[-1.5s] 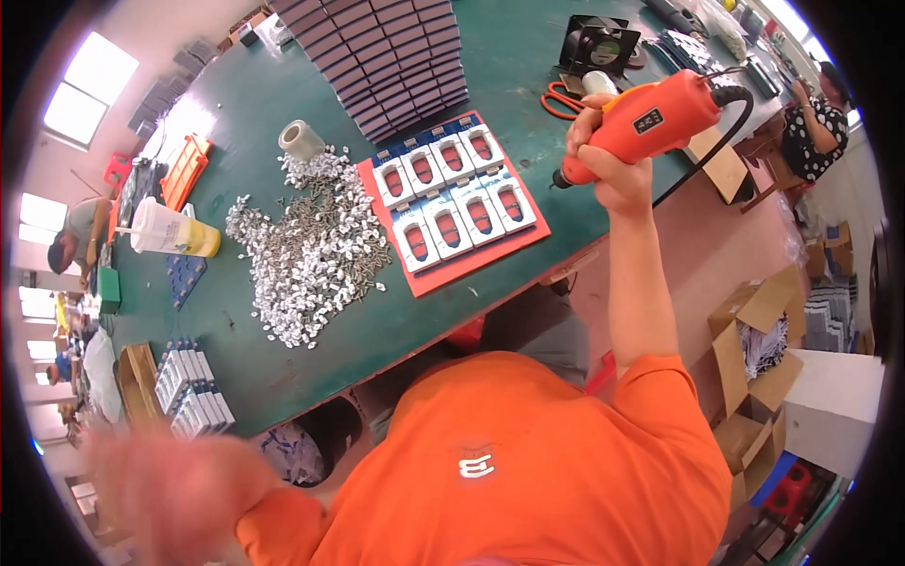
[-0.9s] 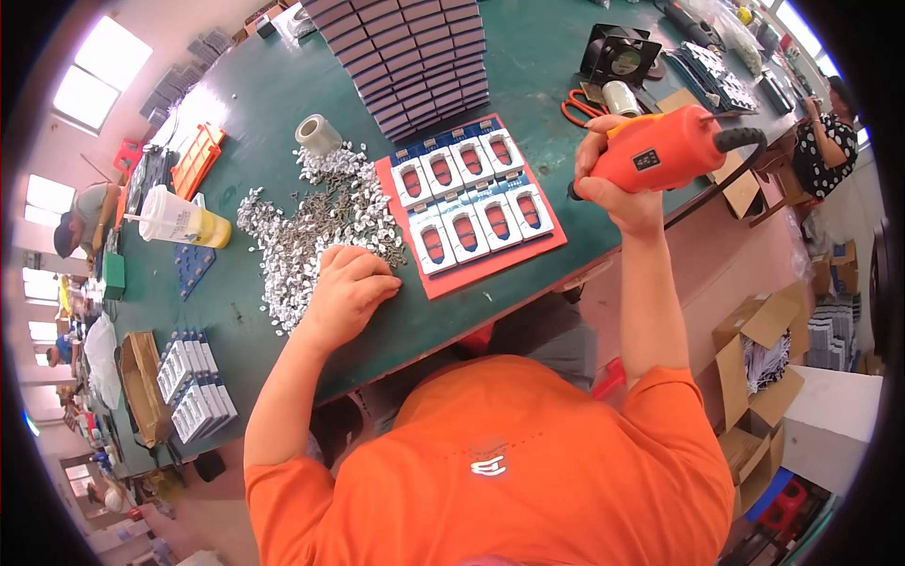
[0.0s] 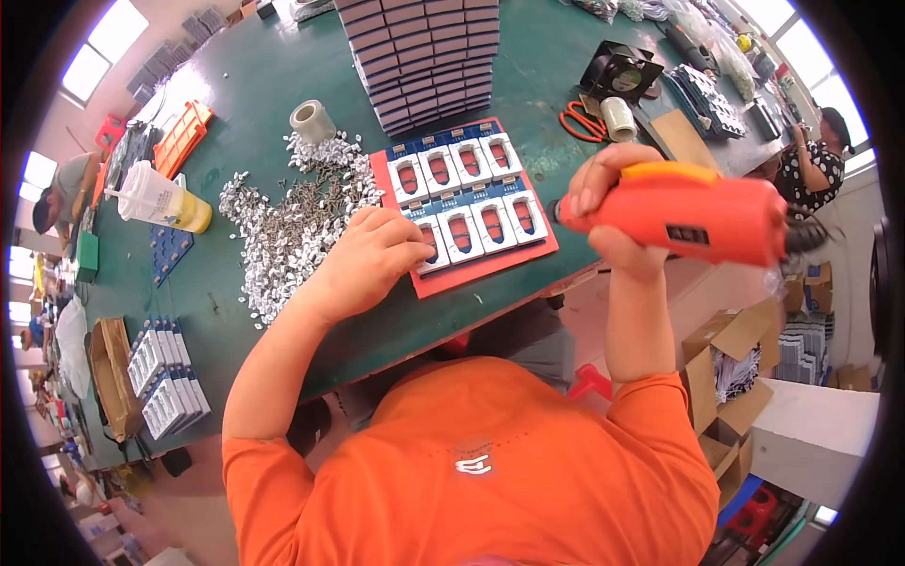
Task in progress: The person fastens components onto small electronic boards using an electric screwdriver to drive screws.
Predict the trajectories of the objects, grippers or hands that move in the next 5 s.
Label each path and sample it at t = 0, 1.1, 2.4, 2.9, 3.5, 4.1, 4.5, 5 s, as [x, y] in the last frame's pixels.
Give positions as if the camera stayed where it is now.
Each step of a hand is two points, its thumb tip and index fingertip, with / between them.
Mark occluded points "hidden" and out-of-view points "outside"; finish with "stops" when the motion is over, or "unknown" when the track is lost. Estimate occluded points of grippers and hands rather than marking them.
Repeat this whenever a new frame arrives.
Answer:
orange electric screwdriver: [679, 216] [455, 144] [583, 169] [610, 219] [585, 219] [583, 217] [590, 224] [601, 238]
left hand: [409, 266]/[423, 255] [419, 262]/[438, 234] [349, 252]/[349, 242] [349, 287]/[345, 282] [371, 294]/[370, 288] [380, 308]/[379, 301] [360, 315]/[357, 310] [345, 324]/[358, 315]
right hand: [584, 233]/[599, 151] [388, 259]/[366, 180] [505, 276]/[449, 119] [577, 305]/[520, 190] [536, 312]/[477, 211] [536, 313]/[478, 214] [532, 315]/[492, 219] [551, 332]/[497, 227]

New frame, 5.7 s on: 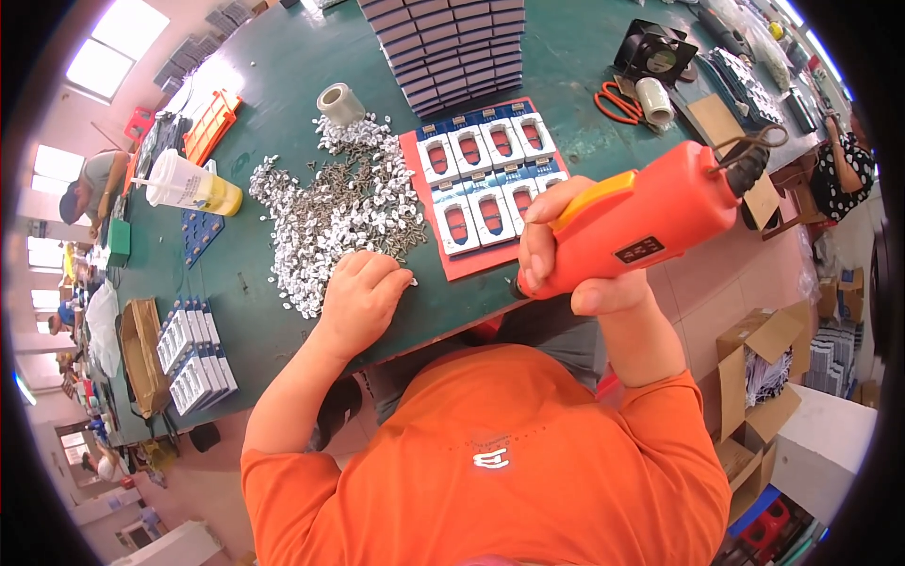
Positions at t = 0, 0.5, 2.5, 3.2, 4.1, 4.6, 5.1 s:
orange electric screwdriver: [636, 221] [653, 227] [553, 132] [644, 152] [670, 213] stops
left hand: [402, 286]/[405, 278] [399, 290]/[410, 282] [481, 234]/[488, 221] [393, 216]/[397, 204] [375, 256]/[370, 254] [388, 268]/[397, 258] [381, 269]/[391, 262]
right hand: [582, 320]/[530, 208] [597, 322]/[546, 209] [468, 241]/[457, 160] [541, 245]/[506, 138] [616, 298]/[577, 187] stops

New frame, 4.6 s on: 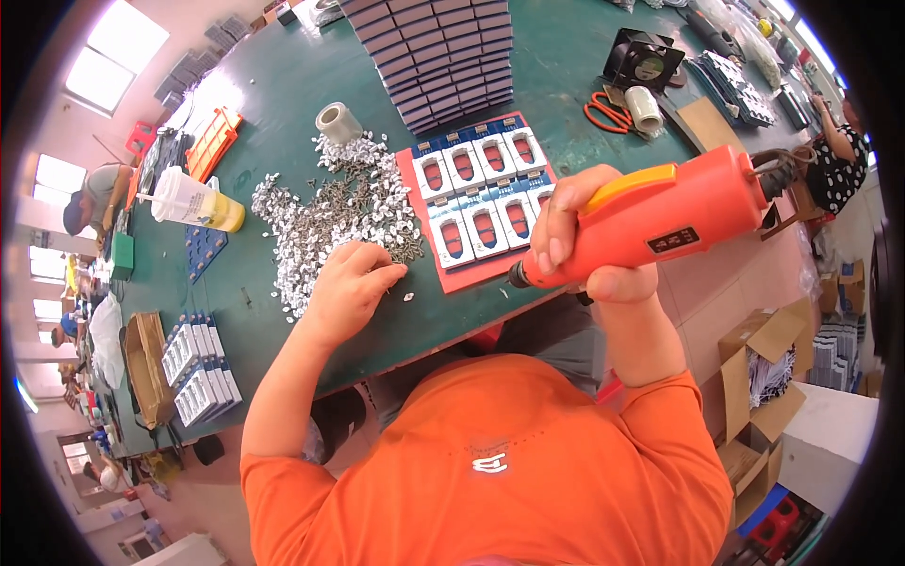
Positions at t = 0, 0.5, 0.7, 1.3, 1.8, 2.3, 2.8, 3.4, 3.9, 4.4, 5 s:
orange electric screwdriver: [652, 218] [651, 220] [655, 221] [654, 221] [656, 224] [662, 222] [662, 224] [700, 231] [722, 226] [708, 216] [608, 149]
left hand: [386, 282]/[395, 272] [380, 283]/[390, 276] [373, 285]/[384, 277] [387, 286]/[380, 281] [381, 283]/[377, 281] [398, 296]/[399, 291] [401, 299]/[402, 292] [428, 272]/[430, 262] [502, 244]/[512, 234] stops
right hand: [601, 303]/[561, 196] [602, 305]/[563, 198] [604, 308]/[566, 200] [602, 312]/[565, 202] [604, 316]/[568, 206] [613, 311]/[574, 202] [612, 312]/[574, 203] [648, 304]/[618, 195] [682, 294]/[657, 188] [656, 285]/[629, 171] [524, 231]/[515, 152]

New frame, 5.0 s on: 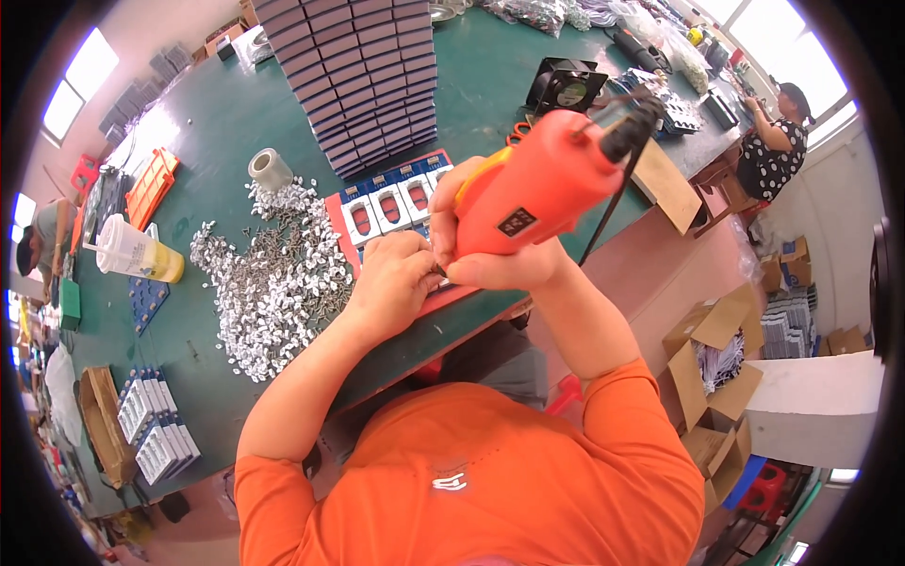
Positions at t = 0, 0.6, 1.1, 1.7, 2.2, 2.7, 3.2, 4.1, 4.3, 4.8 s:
orange electric screwdriver: [527, 188] [504, 186] [575, 249] [585, 254] [590, 250] [591, 255] [587, 263] [574, 264] [585, 261] [591, 275]
left hand: [436, 277]/[440, 265] [442, 278]/[445, 266] [307, 342]/[307, 332] [329, 335]/[325, 330] [327, 337]/[325, 321] [342, 335]/[338, 329] [210, 356]/[205, 354] [336, 287]/[307, 234] [348, 328]/[332, 264] [331, 332]/[308, 275]
right hand: [451, 274]/[439, 198] [449, 281]/[426, 220] [544, 327]/[503, 233] [549, 328]/[512, 239] [552, 326]/[518, 235] [552, 331]/[519, 238] [570, 329]/[533, 236] [552, 343]/[512, 247] [563, 344]/[523, 242] [564, 362]/[522, 258]

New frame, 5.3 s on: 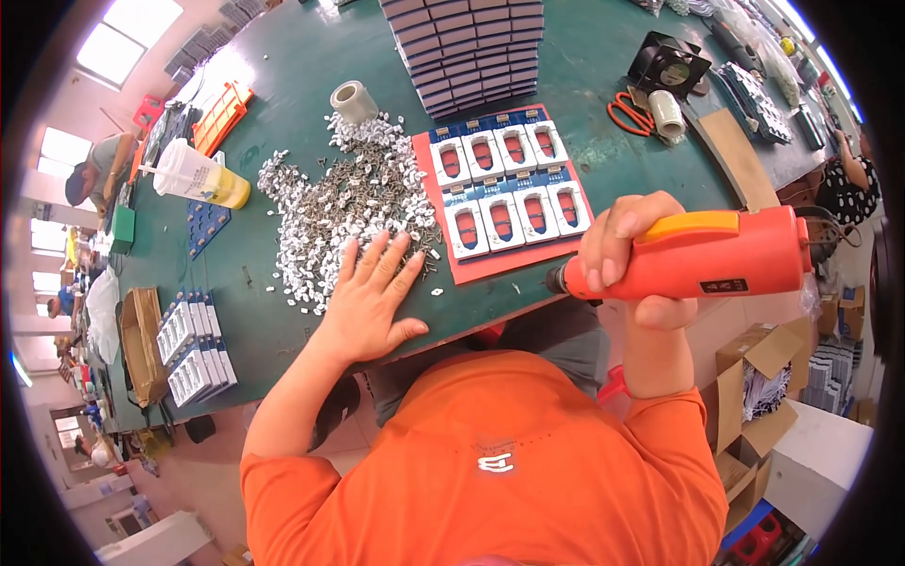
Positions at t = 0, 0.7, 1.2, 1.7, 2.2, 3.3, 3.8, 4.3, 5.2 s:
orange electric screwdriver: [696, 256] [699, 261] [698, 255] [689, 252] [685, 251] [741, 257] [766, 254] [712, 174] [654, 116]
left hand: [429, 328]/[416, 256] [392, 297]/[393, 285] [397, 290]/[404, 287] [409, 297]/[406, 287] [386, 278]/[384, 272] [411, 261]/[412, 253] [547, 228]/[557, 222] [549, 230]/[554, 219] [559, 227]/[569, 212]
right hand: [652, 339]/[624, 224] [655, 347]/[630, 231] [652, 341]/[626, 222] [643, 334]/[619, 222] [641, 335]/[619, 225] [690, 323]/[684, 218] [723, 312]/[720, 207] [640, 230]/[623, 131] [578, 197]/[582, 134]

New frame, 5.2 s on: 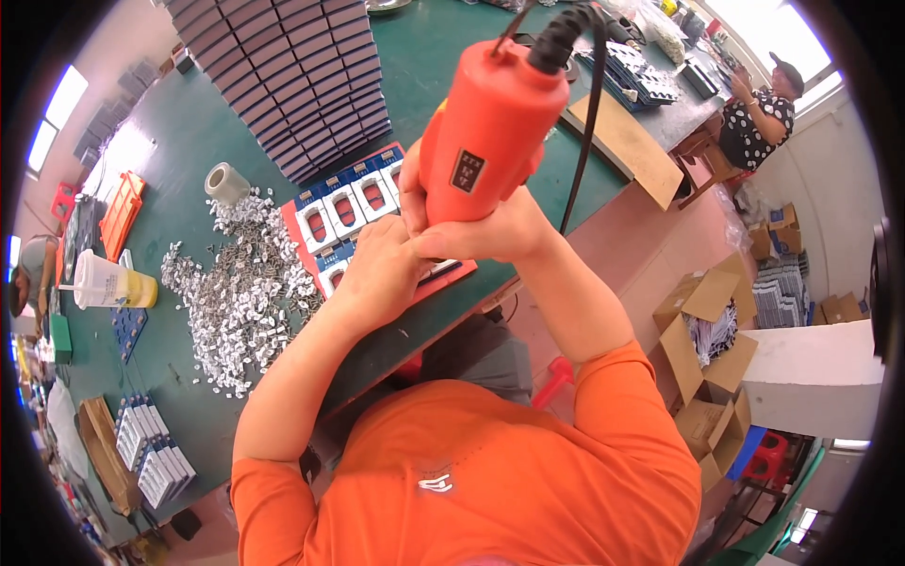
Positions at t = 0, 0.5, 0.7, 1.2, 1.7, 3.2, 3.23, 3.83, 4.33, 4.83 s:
orange electric screwdriver: [485, 134] [509, 157] [587, 208] [566, 224] [564, 234] [576, 235] [577, 234] [565, 226] [411, 180] [335, 167]
left hand: [434, 262]/[440, 245] [423, 266]/[432, 249] [280, 292]/[276, 285] [284, 319]/[278, 320] [310, 361]/[309, 353] [306, 335]/[304, 326] [310, 323]/[309, 314] [348, 281]/[352, 269] [351, 278]/[352, 267] [346, 279]/[364, 260]
right hand: [420, 245]/[411, 178] [449, 249]/[422, 170] [552, 284]/[508, 176] [532, 302]/[493, 195] [535, 314]/[492, 203] [540, 316]/[502, 208] [540, 317]/[502, 209] [521, 308]/[485, 204] [346, 289]/[304, 196] [305, 292]/[277, 230]

